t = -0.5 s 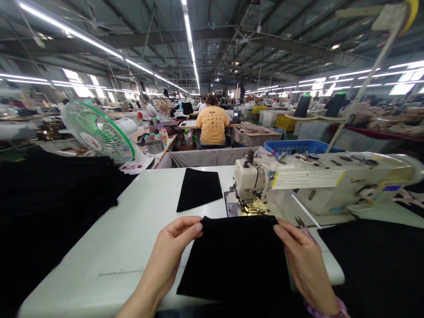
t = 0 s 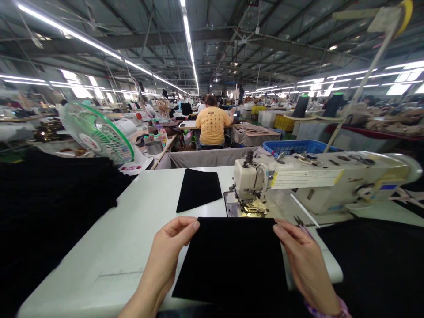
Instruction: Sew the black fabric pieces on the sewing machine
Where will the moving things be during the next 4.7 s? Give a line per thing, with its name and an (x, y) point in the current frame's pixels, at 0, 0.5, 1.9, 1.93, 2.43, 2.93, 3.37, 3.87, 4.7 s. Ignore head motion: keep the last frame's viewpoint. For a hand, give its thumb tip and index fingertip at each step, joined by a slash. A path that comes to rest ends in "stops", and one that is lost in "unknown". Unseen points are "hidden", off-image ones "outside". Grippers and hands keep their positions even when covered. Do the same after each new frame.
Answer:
black fabric piece: (233, 262) (245, 257) (237, 242) (237, 242) (236, 231) (230, 208) (222, 193) (207, 188) (211, 188)
black fabric piece: hidden hidden hidden hidden hidden outside outside (409, 284) (372, 295)
left hand: (202, 222)/(198, 226) (200, 230)/(186, 222) (240, 204)/(238, 201) (240, 204)/(238, 201) (252, 257)/(259, 258) (248, 239)/(253, 235) (243, 212)/(246, 210) (227, 206)/(229, 198) (291, 230)/(279, 225)
right hand: (275, 228)/(274, 223) (272, 223)/(273, 224) (275, 277)/(266, 278) (275, 277)/(265, 277) (273, 278)/(263, 277) (280, 243)/(270, 238) (356, 256)/(353, 258) (419, 246)/(419, 250) (338, 234)/(311, 229)

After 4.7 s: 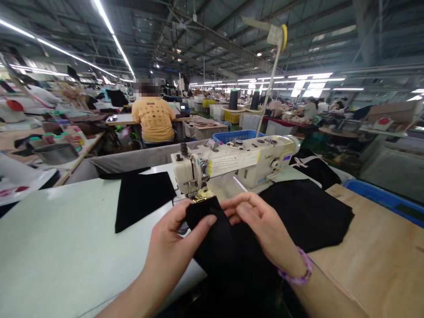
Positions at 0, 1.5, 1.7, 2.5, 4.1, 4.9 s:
black fabric piece: (232, 256) (171, 268) (176, 274) (165, 246) (175, 243) (178, 249)
right hand: (242, 207)/(230, 209) (234, 290)/(227, 296) (210, 243)/(218, 253) (206, 207)/(203, 214) (212, 209)/(217, 207) (222, 259)/(213, 264)

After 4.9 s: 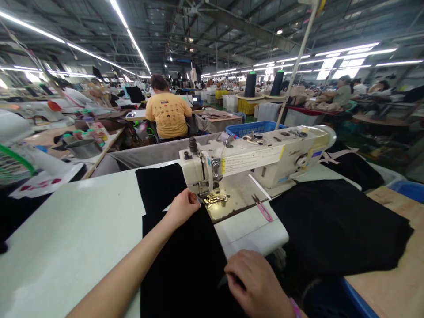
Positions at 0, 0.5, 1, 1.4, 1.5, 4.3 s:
black fabric piece: (184, 263) (183, 262) (173, 224) (168, 197) stops
black fabric piece: hidden (343, 226) (343, 226) (347, 224) (326, 228) (173, 308)
left hand: (197, 205)/(195, 202) (200, 217)/(200, 214) (203, 243)/(214, 236) (198, 213)/(205, 211) (197, 208)/(203, 207) unknown
right hand: (235, 271)/(226, 277) (232, 271)/(223, 276) (279, 217)/(277, 213) (297, 209)/(299, 213) (315, 203)/(316, 205) (208, 248)/(213, 257)

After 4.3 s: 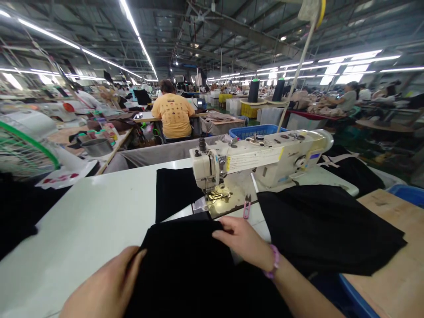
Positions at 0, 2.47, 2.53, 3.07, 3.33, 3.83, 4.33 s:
black fabric piece: (189, 269) (179, 249) (168, 248) (190, 243) (190, 241) (184, 228) (179, 201)
right hand: (213, 234)/(218, 241) (227, 241)/(225, 235) (225, 253)/(221, 253) (235, 258)/(225, 261) (233, 258)/(223, 260) (229, 252)/(220, 252) (246, 214)/(240, 213)

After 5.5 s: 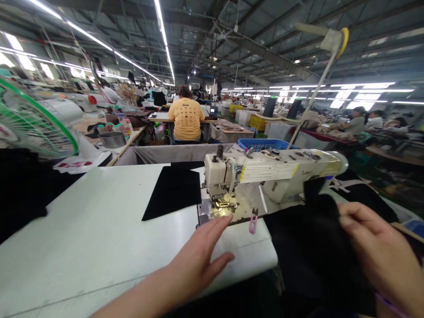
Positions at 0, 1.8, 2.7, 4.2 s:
black fabric piece: hidden (204, 275) (214, 262) (204, 257)
left hand: (227, 258)/(232, 220) (161, 246)/(160, 249) (181, 238)/(179, 240) (171, 219)/(168, 218)

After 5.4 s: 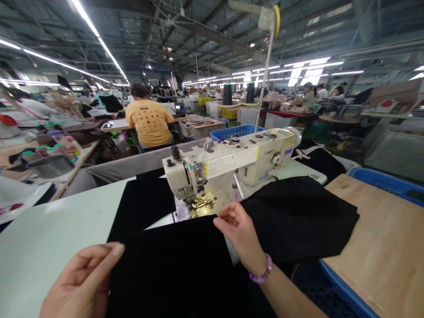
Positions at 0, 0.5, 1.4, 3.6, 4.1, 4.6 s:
black fabric piece: (172, 272) (171, 274) (166, 260) hidden (156, 209) (156, 209)
black fabric piece: hidden hidden (300, 219) (193, 242) (188, 272) (185, 297)
left hand: (120, 242)/(107, 248) (188, 212)/(183, 213) (199, 284)/(214, 268) (141, 206)/(137, 208) unknown
right hand: (215, 222)/(221, 217) (219, 279)/(210, 280) (220, 273)/(210, 277) (217, 213)/(220, 200) unknown

